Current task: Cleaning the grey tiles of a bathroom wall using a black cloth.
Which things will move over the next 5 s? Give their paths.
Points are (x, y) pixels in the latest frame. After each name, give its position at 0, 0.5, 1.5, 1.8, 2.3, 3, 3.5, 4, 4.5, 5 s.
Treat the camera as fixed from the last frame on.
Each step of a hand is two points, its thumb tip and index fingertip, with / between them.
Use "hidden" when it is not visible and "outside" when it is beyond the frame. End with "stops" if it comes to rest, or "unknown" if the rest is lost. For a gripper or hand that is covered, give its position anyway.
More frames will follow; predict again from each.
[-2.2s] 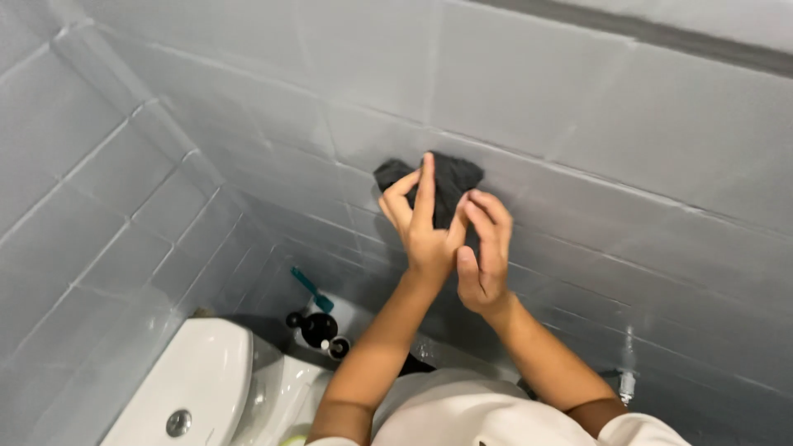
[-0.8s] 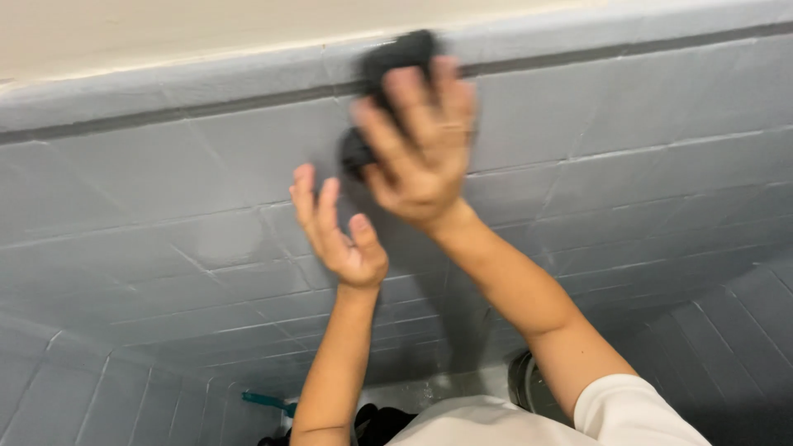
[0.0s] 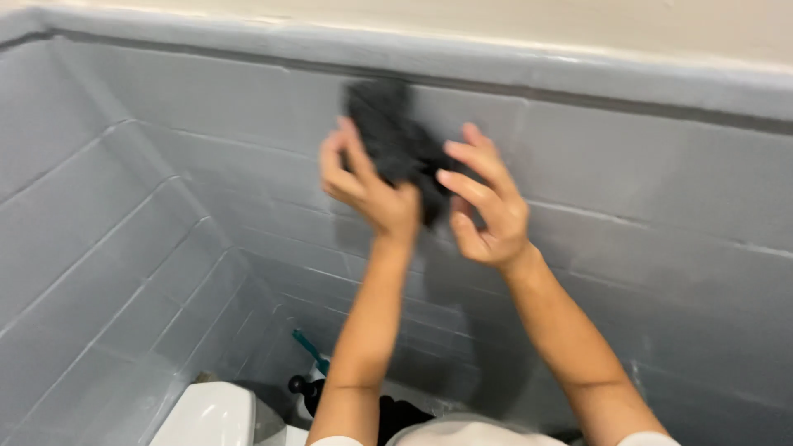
black cleaning cloth: (396, 146) (269, 85) (385, 191) (383, 205) (314, 276) (360, 326) (300, 302) (304, 313) (376, 336) (343, 283)
left hand: (382, 155)/(342, 128) (308, 84)/(253, 62) (419, 224)/(385, 180) (410, 233)/(388, 208) (288, 258)/(291, 278) (339, 310)/(329, 318) (276, 292)/(285, 300) (294, 305)/(290, 314) (366, 327)/(371, 332) (351, 281)/(332, 283)
right hand: (454, 200)/(436, 171) (434, 205)/(426, 192) (408, 242)/(401, 231) (409, 269)/(404, 249) (384, 271)/(383, 265) (341, 312)/(345, 305) (329, 321)/(336, 317) (346, 337)/(351, 332) (379, 347)/(378, 344) (392, 343)/(390, 340)

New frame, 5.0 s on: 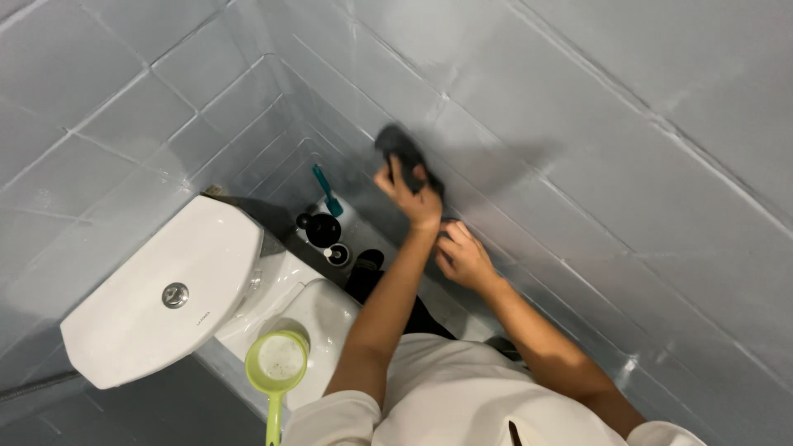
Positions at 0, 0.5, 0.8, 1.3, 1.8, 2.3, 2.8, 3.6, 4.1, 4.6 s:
black cleaning cloth: (408, 161) (421, 125) (525, 155) (440, 198) (687, 254) outside outside outside outside outside
left hand: (418, 163)/(394, 155) (441, 127)/(410, 119) (552, 186)/(526, 156) (430, 179)/(414, 181) (668, 292)/(692, 271) outside outside outside outside outside
right hand: (436, 251)/(436, 248) (465, 261)/(461, 256) (603, 290)/(587, 282) (627, 301)/(619, 284) (763, 346)/(783, 320) outside outside outside unknown

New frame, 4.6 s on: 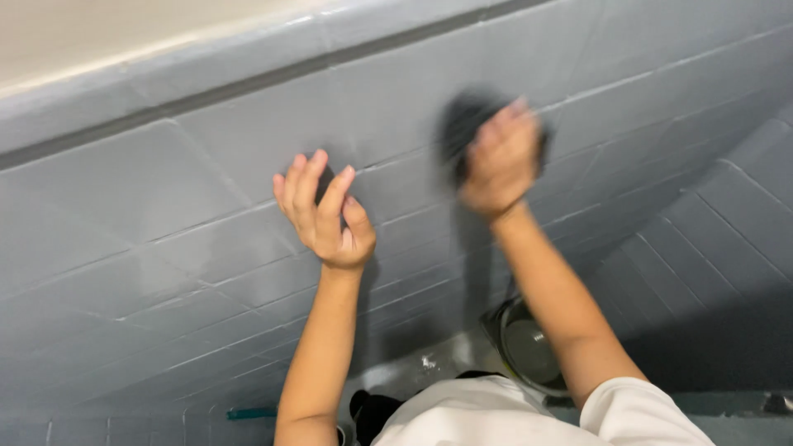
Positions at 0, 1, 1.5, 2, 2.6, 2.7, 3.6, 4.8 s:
black cleaning cloth: (483, 139) (363, 129) (285, 157) (253, 192) (344, 298) (347, 310) (325, 333) (253, 360)
left hand: (349, 194)/(356, 170) (330, 233)/(312, 206) (332, 214)/(265, 163) (278, 179)/(201, 202) (339, 297)/(316, 316) (329, 309)/(312, 329) (312, 330)/(312, 344) (250, 354)/(236, 376)
right hand: (472, 143)/(480, 123) (361, 194)/(357, 124) (322, 229)/(340, 199) (482, 149)/(481, 127) (446, 217)/(431, 223) (420, 245)/(404, 254) (348, 318)/(326, 330) (370, 335)/(351, 345)

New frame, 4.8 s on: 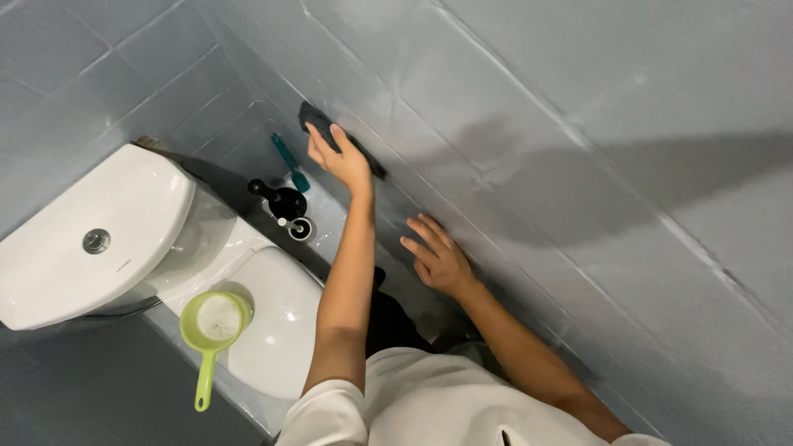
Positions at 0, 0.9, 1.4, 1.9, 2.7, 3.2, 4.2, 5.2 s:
black cleaning cloth: (335, 136) (486, 204) (470, 263) (567, 266) (595, 331) (547, 284) (603, 274) outside
left hand: (338, 130)/(314, 129) (510, 211)/(461, 186) (485, 265)/(448, 248) (506, 287)/(524, 264) (386, 314)/(393, 307) (448, 306)/(452, 302) (444, 277)/(460, 271) (392, 265)/(403, 260)
right hand: (419, 250)/(401, 238) (508, 307)/(512, 288) (495, 309)/(509, 286) (511, 272)/(535, 249) (599, 329)/(583, 324) (529, 293)/(561, 288) (597, 282)/(594, 267) (782, 327)/outside

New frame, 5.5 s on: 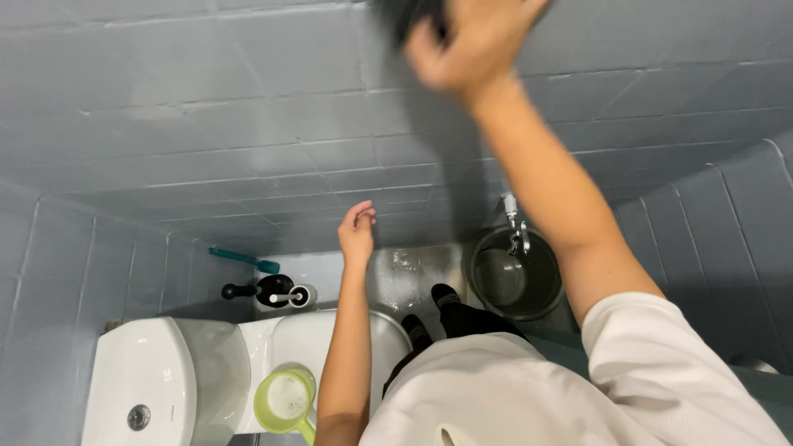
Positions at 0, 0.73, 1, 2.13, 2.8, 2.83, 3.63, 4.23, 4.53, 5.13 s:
black cleaning cloth: (419, 17) (472, 109) (484, 130) (538, 146) (421, 169) (436, 164) (540, 193) (533, 237) (533, 257) (519, 218)
left hand: (365, 215)/(369, 204) (389, 197)/(393, 183) (416, 207)/(421, 193) (358, 269)/(361, 263) (362, 279)/(366, 274) (360, 279)/(363, 275) (395, 275)/(399, 272) (404, 279)/(408, 276) (400, 286)/(403, 283) (400, 290)/(403, 287)

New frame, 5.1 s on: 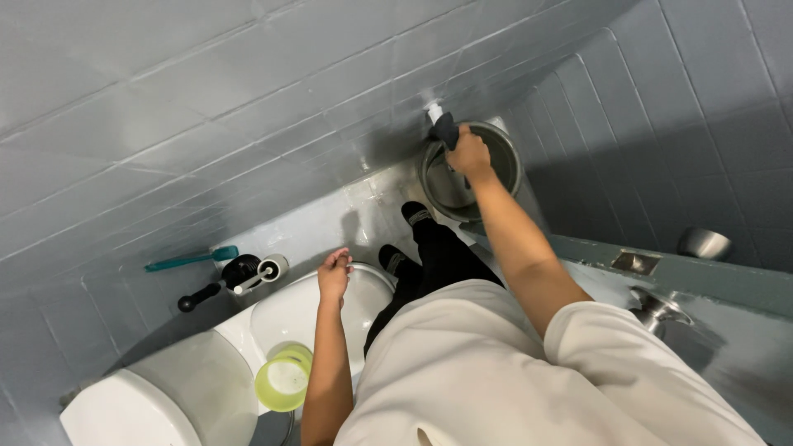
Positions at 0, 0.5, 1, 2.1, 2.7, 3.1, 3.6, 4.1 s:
black cleaning cloth: (446, 131) (453, 130) (439, 122) (477, 149) (460, 165) (463, 178) (467, 178) (463, 104)
left hand: (345, 256)/(348, 250) (349, 251)/(352, 246) (349, 249)/(352, 244) (360, 258)/(363, 254) (374, 262)/(377, 258) (382, 249)/(385, 245) (372, 258)/(375, 254) (373, 251)/(376, 246)
right hand: (448, 150)/(462, 136) (462, 110)/(468, 118) (444, 131)/(452, 129) (467, 166)/(477, 150) (459, 165)/(474, 154) (467, 165)/(469, 174) (468, 172)/(474, 169) (454, 120)/(469, 101)

